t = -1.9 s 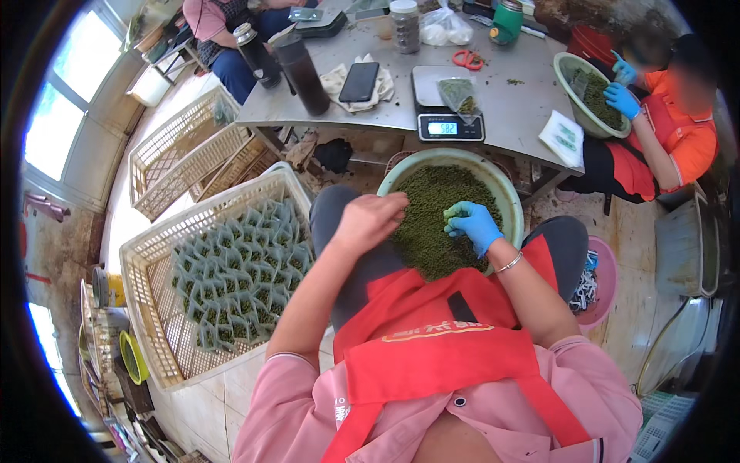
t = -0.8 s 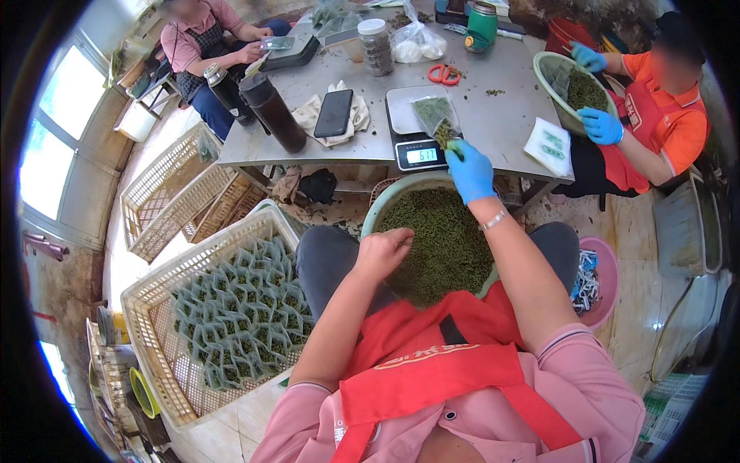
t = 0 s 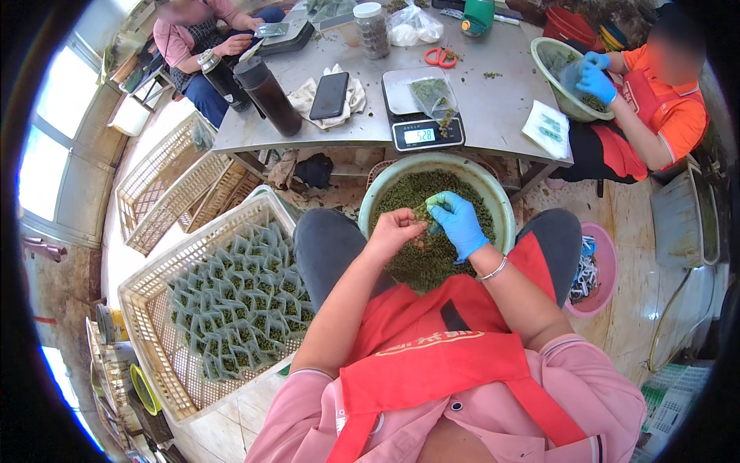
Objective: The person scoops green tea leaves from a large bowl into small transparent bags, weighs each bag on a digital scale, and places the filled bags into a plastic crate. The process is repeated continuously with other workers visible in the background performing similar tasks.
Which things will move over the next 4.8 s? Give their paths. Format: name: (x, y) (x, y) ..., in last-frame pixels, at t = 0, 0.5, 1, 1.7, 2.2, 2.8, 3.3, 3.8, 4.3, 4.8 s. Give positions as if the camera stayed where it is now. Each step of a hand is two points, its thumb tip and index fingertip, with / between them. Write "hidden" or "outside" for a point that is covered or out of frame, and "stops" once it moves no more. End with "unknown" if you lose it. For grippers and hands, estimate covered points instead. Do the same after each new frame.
small clear plastic bag of green leaves: (432, 97) (432, 97) (434, 100) (372, 142) (389, 143) (369, 163) (377, 157) (307, 173) (151, 315) (171, 300)
left hand: (424, 226)/(423, 224) (422, 244)/(422, 240) (385, 174)/(382, 165) (372, 166)/(358, 142) (384, 166)/(375, 133) (376, 165)/(356, 146) (382, 161)/(360, 143) (285, 182)/(288, 175) (148, 315)/(148, 320) (173, 300)/(163, 299)
right hand: (430, 209)/(428, 203) (446, 213)/(441, 210) (453, 144)/(448, 126) (383, 158)/(381, 153) (389, 165)/(379, 157) (460, 59)/(458, 58) (470, 109)/(464, 94) (434, 238)/(423, 226) (430, 243)/(420, 233) (490, 157)/(496, 142)

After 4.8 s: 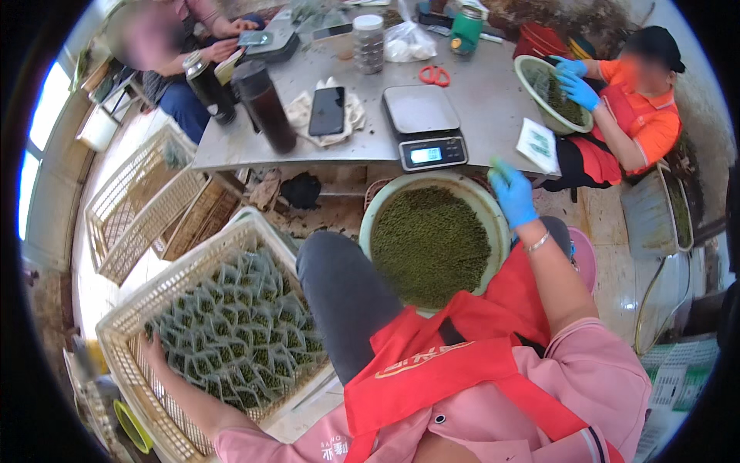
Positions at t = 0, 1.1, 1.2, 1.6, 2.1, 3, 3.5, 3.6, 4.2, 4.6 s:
small clear plastic bag of green leaves: hidden (445, 230) (423, 225) (423, 248) (406, 240) (424, 241) stops
left hand: (154, 332)/(142, 330) (419, 238)/(418, 236) (411, 237)/(406, 238) (442, 270)/(427, 273) (404, 244)/(397, 241) (419, 241)/(413, 239) (417, 238)/(415, 238) (415, 238)/(413, 237) (422, 244)/(413, 236) (418, 237)/(407, 232)
right hand: (492, 176)/(496, 162) (477, 199)/(457, 205) (477, 198)/(460, 199) (441, 257)/(439, 255) (433, 233)/(428, 199) (464, 209)/(450, 209) (440, 230)/(435, 216) (435, 237)/(431, 219) (430, 238)/(434, 226) (446, 241)/(439, 219)

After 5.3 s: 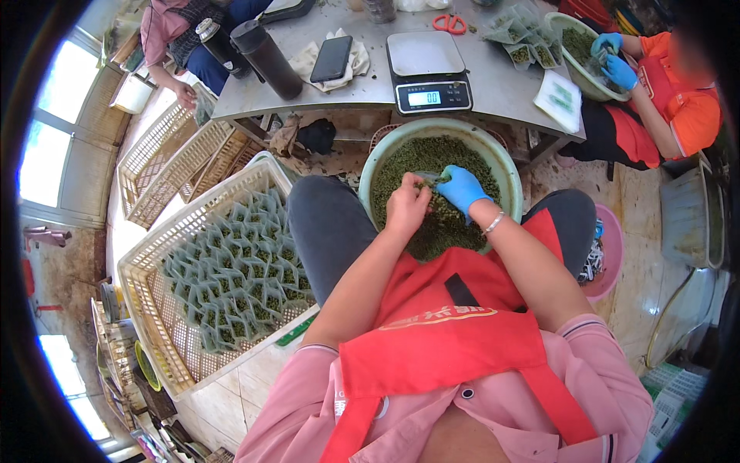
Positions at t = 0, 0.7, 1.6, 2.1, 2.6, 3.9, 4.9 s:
small clear plastic bag of green leaves: (430, 184) (428, 179) (431, 185) (433, 189) (424, 198) (425, 179) (425, 61)
left hand: (425, 189)/(419, 183) (420, 186)/(417, 181) (416, 179)/(412, 173) (420, 183)/(417, 180) (421, 188)/(404, 172) (427, 201)/(410, 176) (390, 161)/(384, 141)
right hand: (434, 186)/(441, 180) (443, 184)/(450, 157) (453, 204)/(452, 199) (450, 190)/(442, 169) (438, 196)/(433, 196) (487, 152)/(485, 138) (447, 96)/(440, 82)

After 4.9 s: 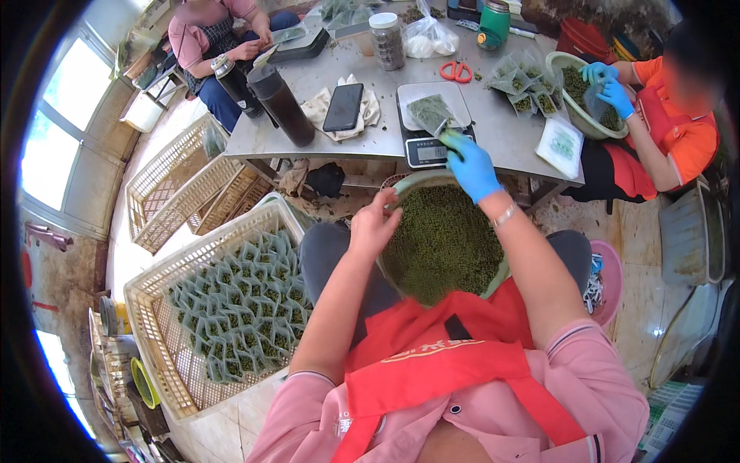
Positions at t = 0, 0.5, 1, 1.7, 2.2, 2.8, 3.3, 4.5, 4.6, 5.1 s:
small clear plastic bag of green leaves: (432, 116) (431, 115) (431, 115) (431, 115) (431, 115) (431, 115) (431, 115) (392, 154) (391, 152) (380, 158)
left hand: (397, 213)/(391, 193) (429, 235)/(429, 223) (441, 232)/(441, 230) (427, 227)/(425, 221) (427, 228)/(426, 225) (447, 237)/(445, 230) (391, 172)/(385, 164) (388, 177)/(378, 148) (386, 176)/(378, 148) (388, 169)/(366, 151)
right hand: (452, 150)/(446, 136) (441, 246)/(440, 238) (458, 221)/(454, 213) (454, 140)/(449, 138) (462, 205)/(457, 200) (458, 214)/(453, 206) (446, 149)/(442, 132) (397, 173)/(394, 166) (395, 175)/(390, 168) (435, 143)/(425, 124)

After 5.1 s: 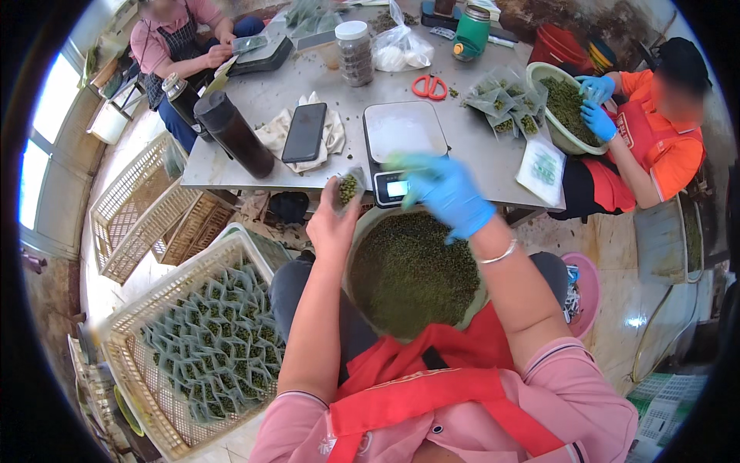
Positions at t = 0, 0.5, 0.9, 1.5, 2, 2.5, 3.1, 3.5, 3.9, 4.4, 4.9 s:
small clear plastic bag of green leaves: (348, 189) (336, 186) (180, 285) (139, 343) hidden hidden hidden hidden hidden hidden hidden
small clear plastic bag of green leaves: (483, 97) (472, 98) (404, 137) (404, 137) (404, 137) (402, 140) (403, 141) (403, 141) (403, 141) (391, 136) (362, 184)
left hand: (358, 201)/(333, 180) (343, 190)/(317, 181) (179, 293)/(174, 285) (145, 343)/(139, 348) (174, 298)/(157, 286) (360, 253)/(359, 235) (381, 248)/(382, 237) (406, 261)/(408, 252) (407, 273)/(404, 261) (357, 198)/(341, 181) (359, 207)/(341, 181)
right hand: (412, 178)/(400, 155) (471, 102)/(472, 87) (442, 200)/(436, 180) (420, 261)/(414, 249) (409, 288)/(409, 276) (424, 176)/(417, 149) (431, 186)/(429, 171) (412, 255)/(408, 242) (427, 254)/(421, 242) (400, 163)/(391, 151) (367, 203)/(360, 196)

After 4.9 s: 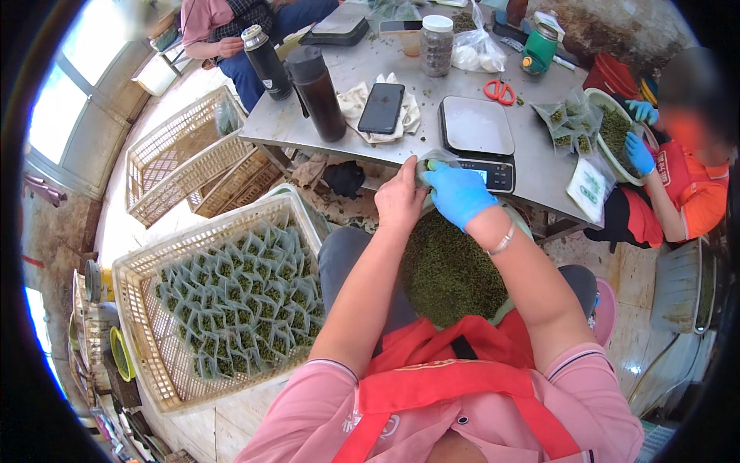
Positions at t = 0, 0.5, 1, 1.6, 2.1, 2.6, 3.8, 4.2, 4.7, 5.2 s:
small clear plastic bag of green leaves: (432, 166) (429, 166) (418, 165) (368, 179) (145, 329) (160, 310) hidden hidden hidden hidden
small clear plastic bag of green leaves: hidden (553, 114) (555, 114) (474, 138) (479, 135) stops
left hand: (422, 188)/(411, 159) (412, 186)/(411, 157) (420, 173)/(396, 160) (356, 180)/(350, 176) (143, 328)/(139, 331) (163, 306)/(151, 310) (440, 237)/(438, 226) (463, 254)/(464, 237) (455, 233)/(456, 232) (453, 234)/(455, 231)
right hand: (436, 183)/(429, 176) (427, 194)/(422, 183) (546, 116)/(547, 107) (486, 185)/(486, 160) (461, 244)/(452, 235) (470, 255)/(475, 237) (491, 181)/(492, 169) (472, 243)/(475, 238) (480, 239)/(476, 220) (458, 251)/(456, 241)

